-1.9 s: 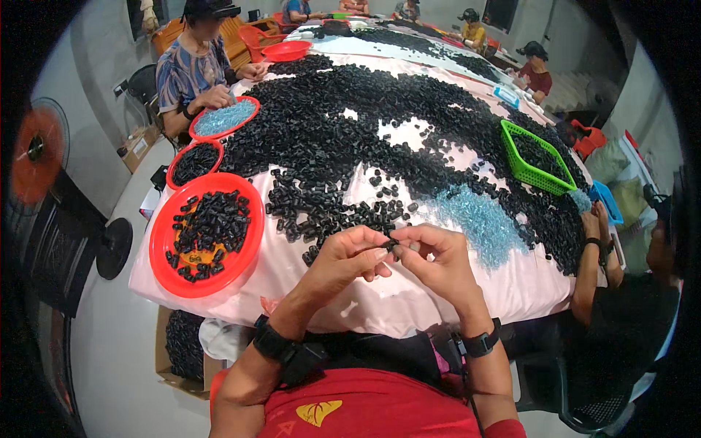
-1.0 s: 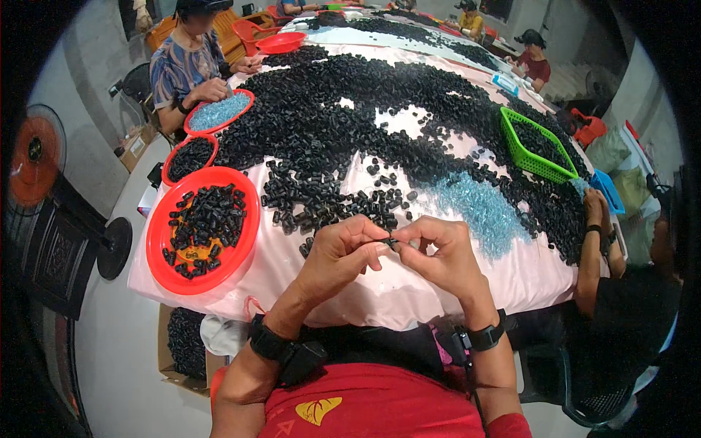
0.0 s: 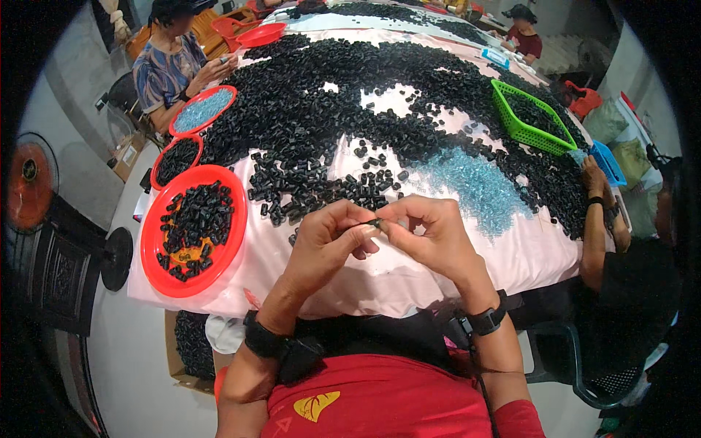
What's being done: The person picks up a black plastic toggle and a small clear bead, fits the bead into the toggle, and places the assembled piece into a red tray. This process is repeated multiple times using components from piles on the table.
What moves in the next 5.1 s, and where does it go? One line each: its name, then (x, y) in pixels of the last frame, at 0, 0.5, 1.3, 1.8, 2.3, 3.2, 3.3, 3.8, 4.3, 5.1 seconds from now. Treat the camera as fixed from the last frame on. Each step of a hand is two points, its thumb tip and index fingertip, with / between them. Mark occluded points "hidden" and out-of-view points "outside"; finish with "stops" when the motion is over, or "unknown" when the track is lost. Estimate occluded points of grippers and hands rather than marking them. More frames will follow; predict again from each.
black plastic toggle: (372, 222) (377, 223) (372, 225) (377, 219) (378, 221) (388, 213) (383, 218) (381, 218) hidden hidden
left hand: (372, 227)/(372, 221) (374, 229)/(377, 223) (364, 220)/(369, 220) (367, 215)/(377, 218) (368, 215)/(387, 233) (366, 209)/(388, 218) (373, 215)/(393, 222) (368, 208)/(386, 219) (259, 176)/(278, 174) (356, 221)/(366, 224)
right hand: (387, 226)/(382, 218) (391, 226)/(387, 221) (377, 237)/(373, 213) (367, 236)/(369, 205) (375, 234)/(375, 205) (379, 228)/(381, 197) (376, 233)/(376, 202) (376, 230)/(375, 203) (396, 209)/(396, 183) (403, 211)/(397, 198)

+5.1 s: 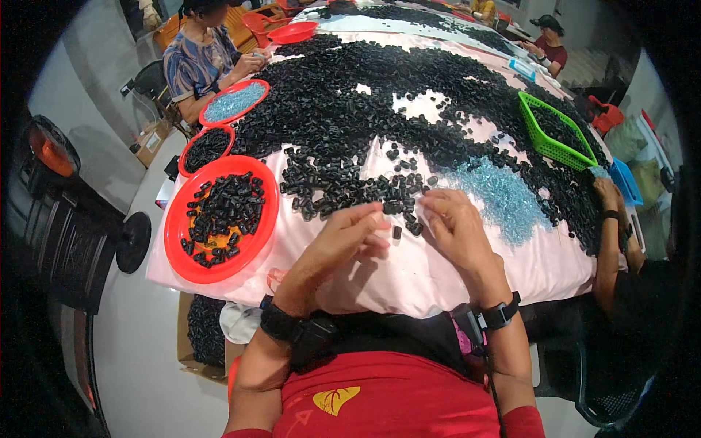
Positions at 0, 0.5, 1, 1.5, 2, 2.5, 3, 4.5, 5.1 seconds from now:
black plastic toggle: hidden hidden hidden hidden (377, 232) (392, 219) (403, 221) (391, 217) (387, 211)
left hand: (385, 221)/(393, 225) (396, 244)/(400, 223) (384, 237)/(393, 223) (399, 229)/(401, 221) (378, 245)/(372, 228) (391, 226)/(393, 218) (396, 225)/(404, 218) (373, 206)/(379, 202) (383, 216)/(393, 209)
right hand: (430, 215)/(425, 202) (446, 210)/(445, 202) (436, 218)/(435, 211) (419, 220)/(414, 213) (426, 214)/(425, 210) (417, 221)/(413, 211) (417, 224)/(410, 211) (396, 222)/(393, 213) (409, 217)/(404, 209)

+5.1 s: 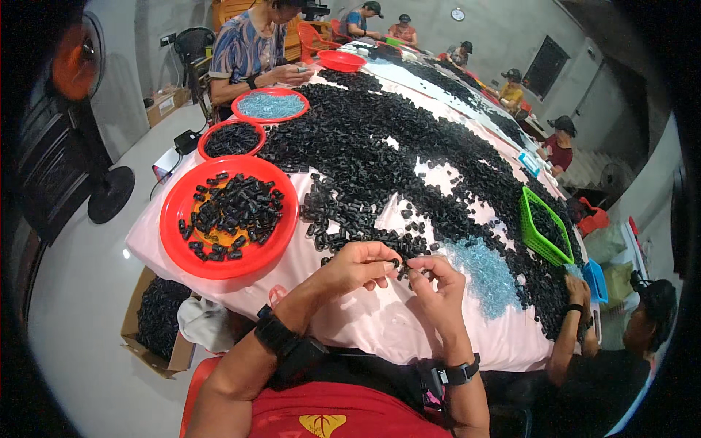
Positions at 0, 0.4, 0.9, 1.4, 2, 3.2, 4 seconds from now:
black plastic toggle: (394, 263) (403, 271) (405, 273) stops
left hand: (391, 267)/(399, 263) (397, 275)/(404, 271) (400, 279)/(404, 274) (405, 281)/(409, 275) (405, 280)/(409, 274) (402, 274)/(404, 271) (405, 271)/(410, 274)
right hand: (412, 274)/(410, 266) (412, 279)/(411, 267) (414, 282)/(412, 270) (416, 282)/(416, 270) (419, 281)/(418, 271) (409, 287)/(412, 266) (400, 289)/(409, 262)

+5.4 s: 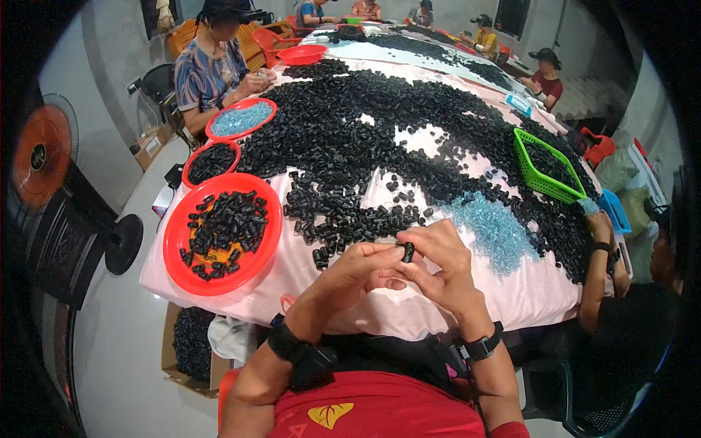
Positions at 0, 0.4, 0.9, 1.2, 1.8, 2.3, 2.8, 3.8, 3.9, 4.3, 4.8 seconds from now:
left hand: (397, 246)/(413, 255) (400, 250)/(415, 257) (402, 244)/(419, 253) (250, 196)/(263, 197) (249, 178)/(271, 195) outside outside outside outside outside outside
right hand: (399, 263)/(403, 236) (400, 268)/(404, 239) (404, 266)/(407, 231) (399, 322)/(401, 290) outside/(377, 435) (430, 326)/(453, 313) (451, 309)/(470, 302) (450, 296)/(470, 292) stops

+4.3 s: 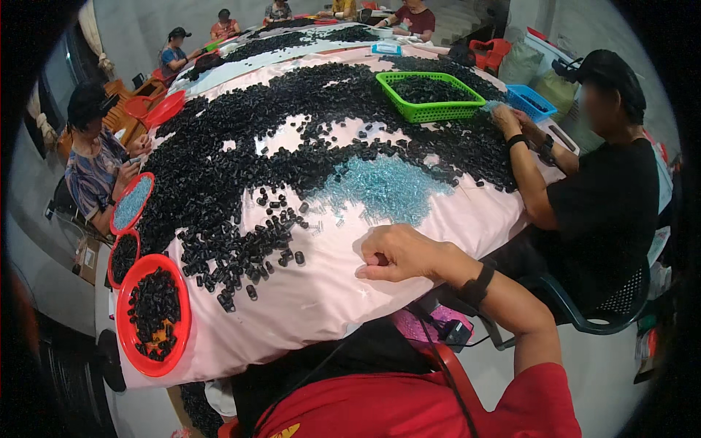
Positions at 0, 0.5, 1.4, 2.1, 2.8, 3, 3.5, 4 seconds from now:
right hand: (364, 275)/(385, 261) (362, 278)/(383, 263) (361, 277)/(384, 264) (364, 277)/(384, 263) (361, 277)/(386, 263) (361, 277)/(383, 263) (384, 256)/(402, 248) (384, 255)/(404, 246)

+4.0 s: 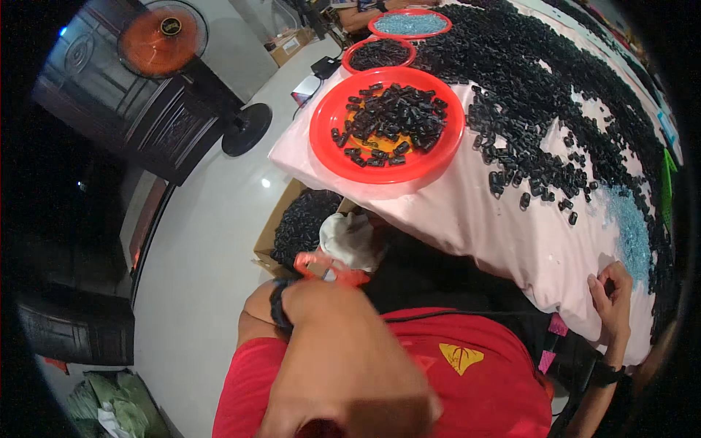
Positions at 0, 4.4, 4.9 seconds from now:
right hand: (593, 281)/(606, 290) (645, 223)/(646, 212) (618, 233)/(617, 226)

